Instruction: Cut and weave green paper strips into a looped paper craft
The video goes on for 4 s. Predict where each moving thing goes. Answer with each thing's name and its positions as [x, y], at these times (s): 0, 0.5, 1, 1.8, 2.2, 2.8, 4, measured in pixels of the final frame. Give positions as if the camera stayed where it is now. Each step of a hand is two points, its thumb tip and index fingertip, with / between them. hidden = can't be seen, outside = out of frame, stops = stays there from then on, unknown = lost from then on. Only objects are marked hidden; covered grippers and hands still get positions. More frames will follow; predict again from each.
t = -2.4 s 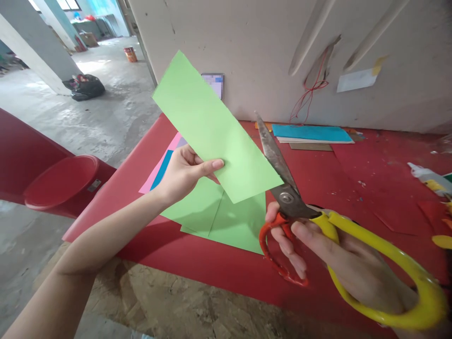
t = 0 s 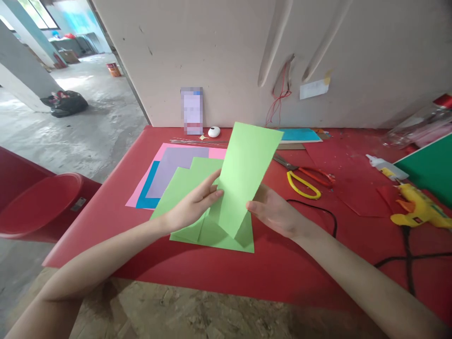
folded green paper strip: [244, 177] [253, 188] [250, 178] [256, 165] [246, 177] [245, 195] [220, 199]
left hand: [225, 191]/[226, 169] [232, 201]/[234, 169] [235, 211]/[234, 202] [224, 200]/[227, 198] [229, 204]/[232, 201] [233, 221]/[242, 192] [226, 207]/[233, 194]
right hand: [244, 202]/[228, 178] [247, 209]/[236, 184] [251, 198]/[248, 170] [247, 192]/[250, 200] [248, 201]/[245, 187] [251, 214]/[239, 191] [249, 201]/[240, 185]

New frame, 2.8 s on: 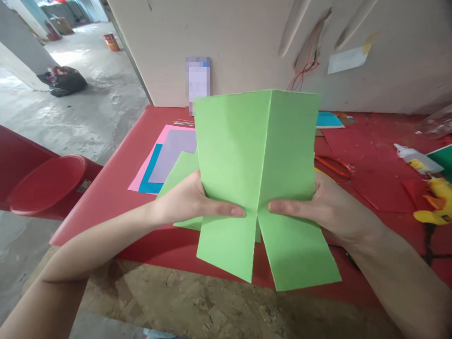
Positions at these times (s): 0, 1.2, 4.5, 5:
folded green paper strip: [260, 184] [229, 186] [208, 185] [196, 166]
flat green paper strip: hidden [283, 217] [228, 209] [228, 209]
left hand: [245, 212]/[256, 180] [237, 196]/[244, 182] [208, 150]/[230, 164] [187, 134]/[224, 139]
right hand: [266, 205]/[252, 178] [264, 190]/[254, 172] unknown

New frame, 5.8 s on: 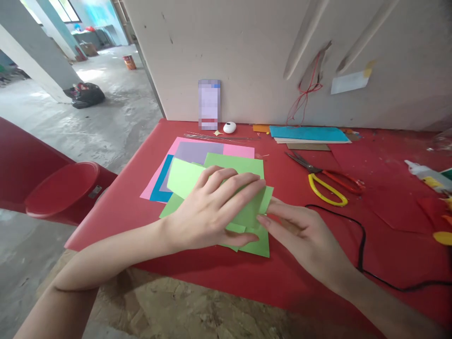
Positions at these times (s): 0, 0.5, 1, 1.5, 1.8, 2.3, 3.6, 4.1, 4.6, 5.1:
folded green paper strip: [230, 196] [249, 214] [239, 220] [232, 223] [229, 224] [224, 231] [216, 235] [219, 259] [239, 243] [243, 237]
left hand: [261, 239]/[261, 184] [264, 252]/[267, 186] [260, 237]/[258, 228] [261, 229]/[261, 238] [263, 225]/[264, 236] [262, 219]/[267, 225] [255, 227]/[243, 249] [264, 251]/[250, 282] [261, 245]/[248, 266] [255, 236]/[229, 259]
right hand: [255, 213]/[259, 232] [270, 217]/[279, 237] [257, 220]/[270, 222] [257, 212]/[267, 230] [255, 212]/[260, 225] [253, 212]/[260, 212] [254, 229]/[256, 231] [249, 236]/[265, 254] [276, 229]/[279, 240] [277, 221]/[276, 228]

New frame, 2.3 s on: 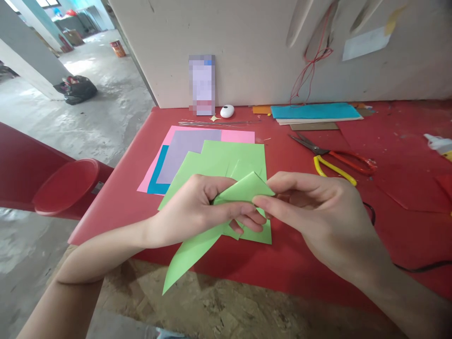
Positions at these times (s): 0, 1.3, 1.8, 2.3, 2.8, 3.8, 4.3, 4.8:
folded green paper strip: [219, 221] [213, 226] [216, 250] [238, 233] [242, 226] [259, 226] [282, 218] [273, 216]
left hand: [260, 207]/[266, 213] [253, 215]/[241, 239] [264, 240]/[249, 272] [259, 234]/[247, 256] [254, 224]/[228, 249] [253, 232]/[218, 241] [239, 180]/[244, 179] [250, 205]/[256, 211]
right hand: [250, 199]/[257, 200] [252, 217]/[256, 219] [248, 225]/[265, 243] [277, 216]/[281, 227] [279, 207]/[277, 214] [263, 220]/[266, 229] [263, 202]/[279, 221] [254, 208]/[270, 231]

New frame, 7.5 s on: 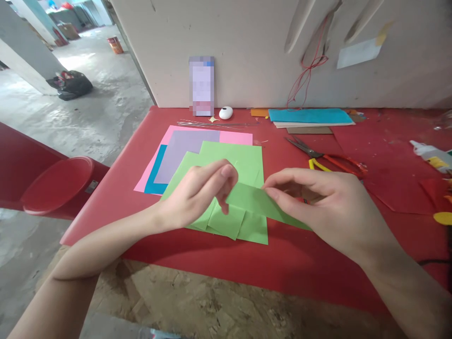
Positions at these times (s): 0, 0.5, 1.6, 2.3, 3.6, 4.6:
folded green paper strip: [261, 202] [257, 212] [253, 197] [250, 203] [208, 192] [225, 232]
left hand: [234, 172]/[232, 196] [239, 189]/[247, 197] [254, 212]/[249, 218] [241, 202]/[247, 217] [229, 185]/[227, 207] [237, 191]/[226, 209]
right hand: [268, 191]/[263, 197] [260, 198]/[258, 207] [262, 195]/[257, 198] [263, 193]/[258, 200] [259, 191]/[256, 194] [250, 200]/[248, 198]

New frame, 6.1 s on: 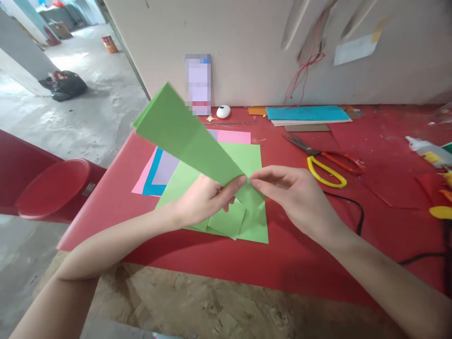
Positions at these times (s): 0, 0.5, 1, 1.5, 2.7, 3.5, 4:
folded green paper strip: [205, 153] [211, 209] [171, 169] [214, 212] [257, 190] [254, 194] [276, 231]
left hand: [244, 179]/[231, 208] [241, 181]/[233, 206] [224, 154]/[224, 184] [240, 193]/[249, 197] [232, 191]/[229, 201] [246, 196]/[242, 186] [247, 218]/[264, 199]
right hand: [248, 183]/[248, 184] [248, 188]/[250, 190] [271, 162]/[260, 168] [257, 190]/[253, 197] [287, 172]/[289, 173] [254, 199]/[244, 199] [253, 207]/[253, 215]

